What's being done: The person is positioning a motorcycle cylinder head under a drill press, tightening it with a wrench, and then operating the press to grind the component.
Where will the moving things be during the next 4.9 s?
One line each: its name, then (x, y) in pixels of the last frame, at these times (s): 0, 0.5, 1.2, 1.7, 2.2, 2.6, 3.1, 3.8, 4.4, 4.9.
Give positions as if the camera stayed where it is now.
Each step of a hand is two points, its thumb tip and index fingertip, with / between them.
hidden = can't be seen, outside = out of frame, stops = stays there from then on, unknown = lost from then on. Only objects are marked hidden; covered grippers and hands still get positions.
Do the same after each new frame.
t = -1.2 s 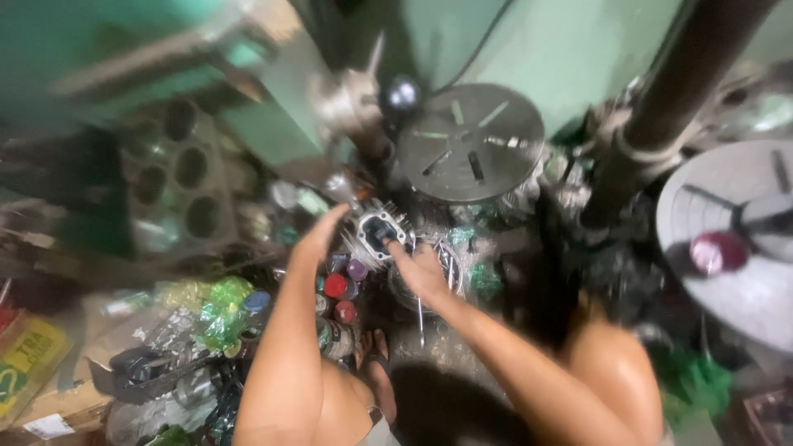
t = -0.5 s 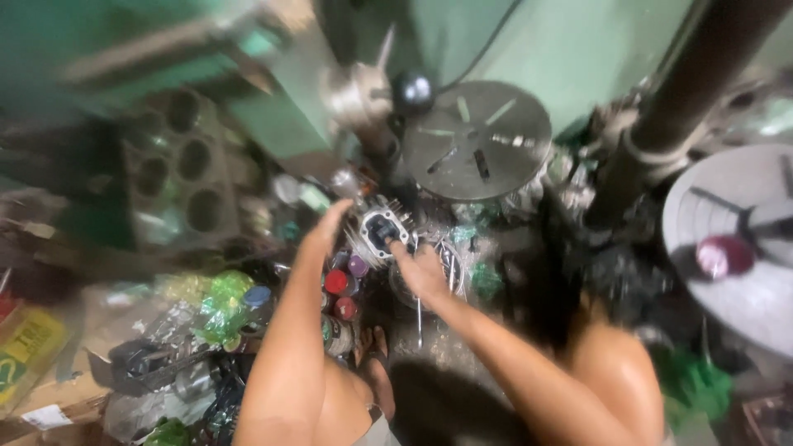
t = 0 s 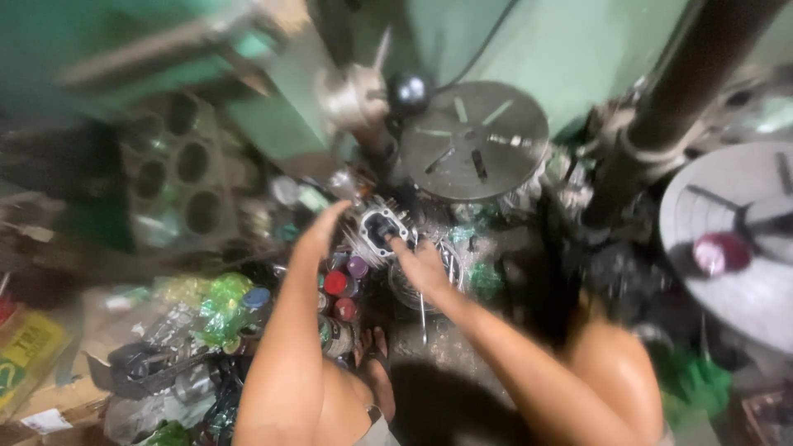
left hand: (355, 194)/(337, 208) (355, 197)/(342, 201) (358, 196)/(351, 200) (355, 199)/(348, 201) (361, 195)/(355, 198) (360, 197)/(349, 201) stops

